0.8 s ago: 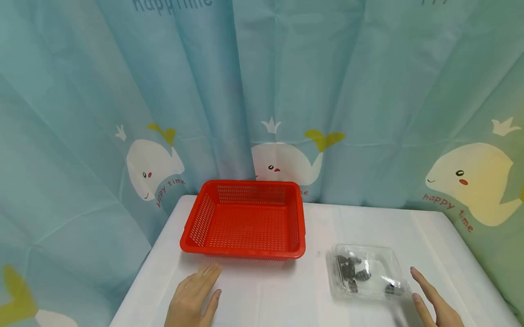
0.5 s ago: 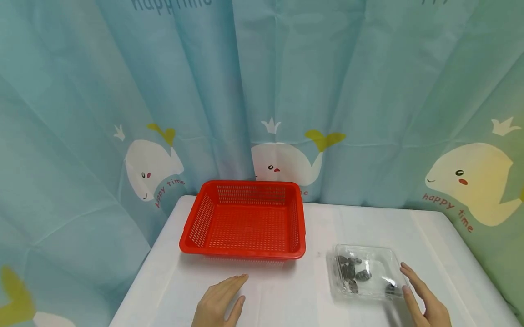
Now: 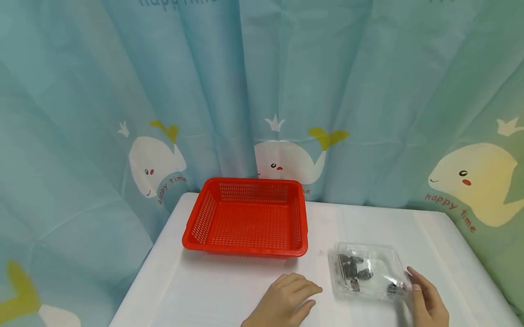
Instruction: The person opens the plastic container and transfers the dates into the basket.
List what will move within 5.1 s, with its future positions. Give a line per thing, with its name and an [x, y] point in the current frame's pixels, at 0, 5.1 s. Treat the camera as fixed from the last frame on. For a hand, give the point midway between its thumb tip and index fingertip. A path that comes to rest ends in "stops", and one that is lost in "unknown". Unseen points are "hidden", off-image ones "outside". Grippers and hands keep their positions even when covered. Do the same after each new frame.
clear plastic clamshell container: [370, 271] [360, 255]
left hand: [317, 297] [379, 282]
right hand: [416, 277] [394, 282]

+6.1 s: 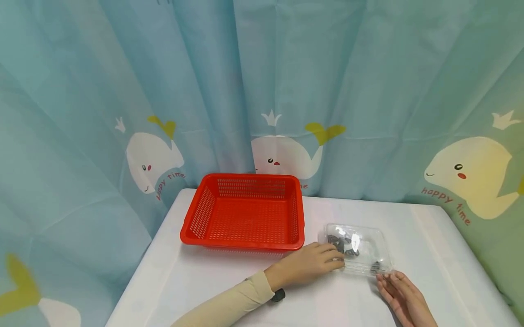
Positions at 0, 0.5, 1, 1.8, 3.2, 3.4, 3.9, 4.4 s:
left hand: [339, 267] [342, 268] [342, 267] [347, 267] [345, 235] [344, 224] [338, 208] [330, 203]

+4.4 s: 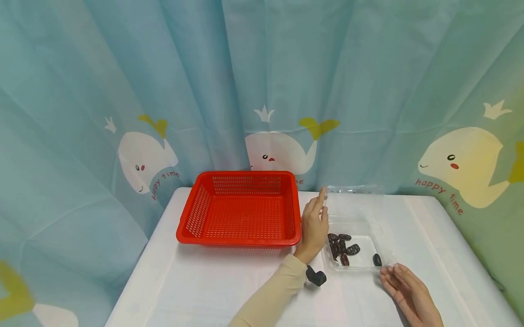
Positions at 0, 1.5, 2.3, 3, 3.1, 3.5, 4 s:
left hand: [325, 197] [321, 210] [328, 217] [352, 232] [354, 233] [357, 236] [362, 238]

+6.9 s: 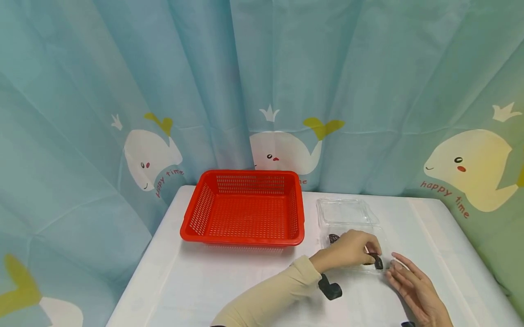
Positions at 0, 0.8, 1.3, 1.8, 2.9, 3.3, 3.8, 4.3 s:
dark dried date: [370, 259] [341, 212] [307, 191] [285, 191] [277, 204] [273, 206] stops
left hand: [377, 260] [346, 210] [311, 185] [286, 185] [277, 199] [274, 202] [273, 202] [273, 195]

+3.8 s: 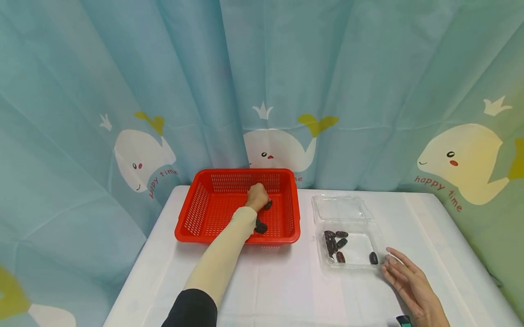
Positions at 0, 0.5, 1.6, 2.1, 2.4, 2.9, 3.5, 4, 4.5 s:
left hand: [268, 201] [268, 193] [302, 197] [329, 212] [340, 218] [353, 232] [369, 247] [378, 256] [379, 256]

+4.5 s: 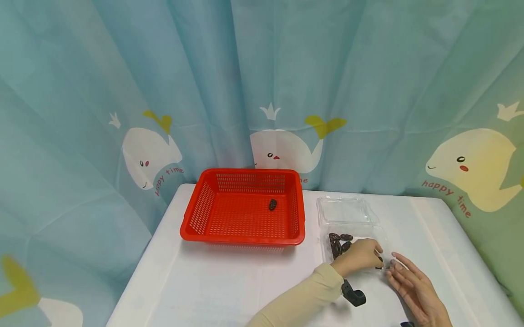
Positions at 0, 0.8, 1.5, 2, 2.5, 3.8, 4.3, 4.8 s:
dark dried date: [380, 262] [380, 261] [380, 260] [378, 253] [364, 237] [274, 192] [269, 195] [264, 199]
left hand: [384, 260] [383, 262] [382, 262] [383, 254] [369, 238] [275, 189] [269, 191] [264, 196]

